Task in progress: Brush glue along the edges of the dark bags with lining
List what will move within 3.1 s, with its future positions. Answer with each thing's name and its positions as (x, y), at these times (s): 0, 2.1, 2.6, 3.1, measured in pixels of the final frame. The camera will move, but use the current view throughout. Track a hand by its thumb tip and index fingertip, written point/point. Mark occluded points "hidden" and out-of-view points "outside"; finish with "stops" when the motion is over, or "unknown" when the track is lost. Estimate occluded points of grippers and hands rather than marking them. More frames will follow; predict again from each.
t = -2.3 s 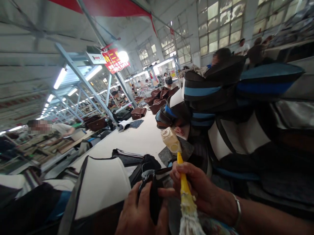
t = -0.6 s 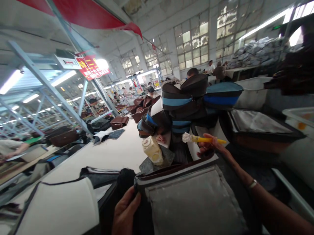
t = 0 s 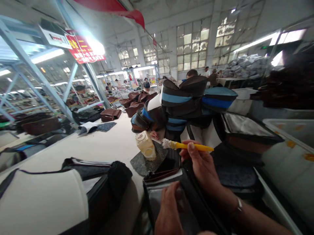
yellow-handled glue brush: (186, 146) (169, 135) (148, 168) (187, 170)
dark lined bag with blue stripe: (177, 202) hidden hidden (156, 204)
right hand: (191, 144)/(184, 144) (161, 134)/(166, 141) (151, 176)/(163, 169) (183, 151)/(184, 160)

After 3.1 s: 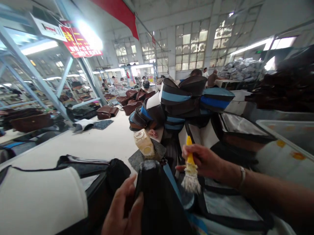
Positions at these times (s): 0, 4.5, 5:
dark lined bag with blue stripe: (159, 199) (116, 131) (116, 131)
dark lined bag with brown stripe and white panel: (43, 199) (43, 199) outside

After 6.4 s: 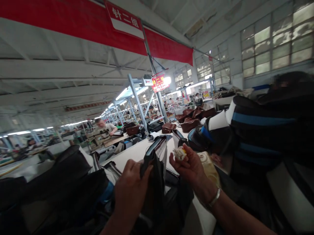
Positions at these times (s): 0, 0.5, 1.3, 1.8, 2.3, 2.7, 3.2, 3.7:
yellow-handled glue brush: (181, 154) (164, 131) (160, 142) (160, 154) (165, 146) (167, 140) (152, 197) (154, 207)
dark lined bag with brown stripe and white panel: (155, 176) (153, 186) (154, 183) (154, 184) (151, 189) (150, 189) (138, 189) (136, 197)
left hand: (150, 165)/(147, 166) (158, 182)/(158, 174) (160, 183)/(162, 176) (154, 176)/(157, 183) (149, 177)/(150, 175) (140, 177)/(140, 172) (127, 182)/(121, 183) (136, 187)/(135, 189)
right hand: (183, 145)/(185, 153) (156, 122)/(165, 130) (149, 146)/(161, 151) (153, 163)/(159, 163) (153, 157)/(159, 158) (165, 137)/(169, 144) (153, 185)/(153, 189) (152, 198)/(153, 204)

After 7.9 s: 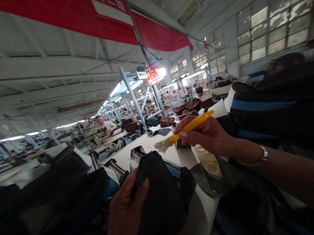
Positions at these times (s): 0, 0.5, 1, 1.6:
yellow-handled glue brush: (183, 133) (168, 135) (156, 137) (178, 129)
dark lined bag with brown stripe and white panel: (158, 193) (157, 194) (158, 194) (152, 196)
left hand: (148, 178)/(141, 168) (146, 181)/(139, 169) (149, 181)/(142, 170) (134, 181)/(131, 175)
right hand: (180, 135)/(177, 136) (164, 147)/(163, 145) (149, 151)/(150, 150) (174, 135)/(172, 136)

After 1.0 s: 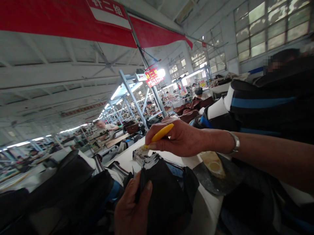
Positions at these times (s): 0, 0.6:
yellow-handled glue brush: (155, 138) (176, 130)
dark lined bag with brown stripe and white panel: (159, 193) (154, 195)
left hand: (151, 181)/(144, 170) (136, 181)/(133, 176)
right hand: (149, 152)/(150, 151) (172, 136)/(171, 137)

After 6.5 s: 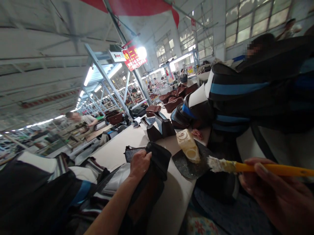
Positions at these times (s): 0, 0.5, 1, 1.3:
yellow-handled glue brush: (255, 168) (240, 170) (223, 172) (157, 159)
black bag with gray lining: (151, 160) (135, 128) (104, 203) (102, 212)
left hand: (150, 154)/(147, 161) (108, 113)/(110, 119) (92, 182)/(93, 186) (101, 194)/(104, 191)

